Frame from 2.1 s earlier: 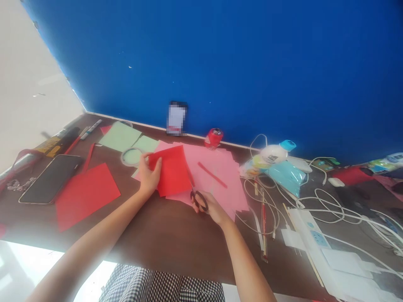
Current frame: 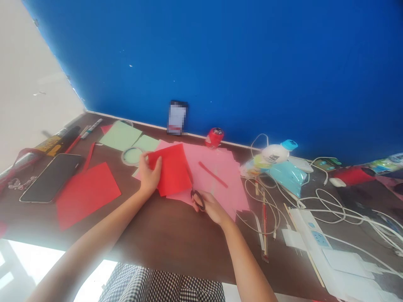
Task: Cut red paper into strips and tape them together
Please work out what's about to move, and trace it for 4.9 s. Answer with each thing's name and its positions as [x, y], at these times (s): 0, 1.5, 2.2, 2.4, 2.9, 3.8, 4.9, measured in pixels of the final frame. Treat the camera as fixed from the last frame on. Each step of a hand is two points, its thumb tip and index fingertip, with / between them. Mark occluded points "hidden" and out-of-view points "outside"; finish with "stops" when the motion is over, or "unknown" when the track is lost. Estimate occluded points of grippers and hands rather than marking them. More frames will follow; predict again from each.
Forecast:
red paper sheet: [171, 170] hidden [175, 174] [175, 174] [175, 174] [178, 179] [178, 179]

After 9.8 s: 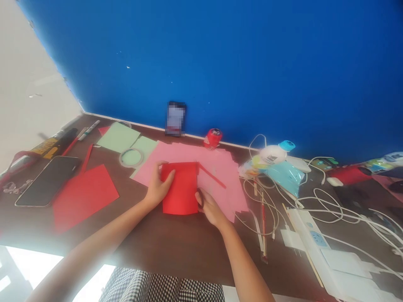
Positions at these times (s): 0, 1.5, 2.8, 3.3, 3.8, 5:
red paper sheet: [180, 189] [182, 192] [181, 192] [177, 184] [139, 147] [141, 148]
black-handled scissors: [199, 195] [202, 194] [201, 193] [204, 186] [236, 183] [234, 180]
red paper strip: [212, 176] [212, 176] [212, 176] [212, 176] [212, 176] [202, 175]
left hand: [172, 172]/[168, 163] [175, 175]/[172, 166] [176, 175]/[172, 166] [170, 169]/[165, 161] [138, 155]/[115, 143] [182, 193]/[183, 176]
right hand: [196, 191]/[192, 197] [199, 189]/[190, 191] [198, 189]/[193, 196] [202, 186]/[200, 194] [229, 183]/[231, 183] [204, 191]/[198, 182]

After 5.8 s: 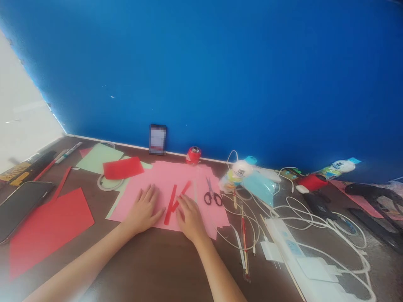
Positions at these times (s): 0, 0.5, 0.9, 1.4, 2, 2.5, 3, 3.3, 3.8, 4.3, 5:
red paper sheet: [123, 168] [123, 168] [123, 168] [123, 168] [123, 168] [123, 168] [123, 168] [125, 167] [144, 171] [177, 214] [170, 222]
red paper strip: [181, 195] [177, 197] [172, 201] [178, 201] [174, 201] [170, 192] stops
red paper strip: [171, 205] [168, 186] [174, 191] [172, 192] [169, 198] [167, 190] stops
left hand: [163, 208]/[159, 188] [164, 210]/[168, 192] [163, 211]/[174, 199] [162, 211]/[174, 199] [165, 213]/[173, 202] [141, 191]/[149, 183] [123, 185]/[130, 176] [123, 182]/[129, 177] [140, 187]/[147, 181] [162, 206]/[166, 192] [164, 197]/[165, 202]
right hand: [180, 208]/[176, 196] [177, 213]/[168, 204] [174, 216]/[165, 209] [182, 206]/[175, 202] [178, 210]/[174, 198] [184, 205]/[181, 197] [205, 202]/[202, 200] [208, 202]/[202, 200] [192, 200]/[191, 196] [187, 201]/[183, 198] [184, 202]/[179, 197]

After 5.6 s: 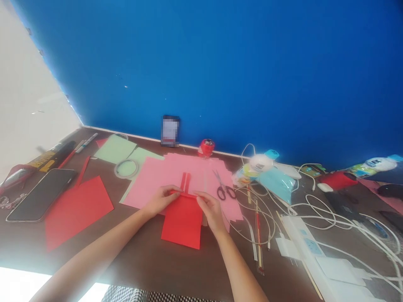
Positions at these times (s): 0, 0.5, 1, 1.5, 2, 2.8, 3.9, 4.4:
red paper sheet: [183, 220] [183, 220] [183, 222] [182, 226] [179, 228] [176, 216] [178, 217] [176, 222]
left hand: [180, 192]/[183, 193] [181, 194]/[181, 197] [182, 193]/[182, 200] [183, 196]/[183, 201] [184, 198]/[184, 201] [174, 183]/[178, 195] [175, 187]/[177, 196] [179, 190]/[178, 197]
right hand: [197, 197]/[193, 193] [193, 197]/[192, 197] [192, 198]/[190, 198] [189, 199]/[189, 201] [188, 200]/[187, 203] [194, 196]/[193, 200] [197, 195]/[194, 197] [194, 199]/[192, 202]

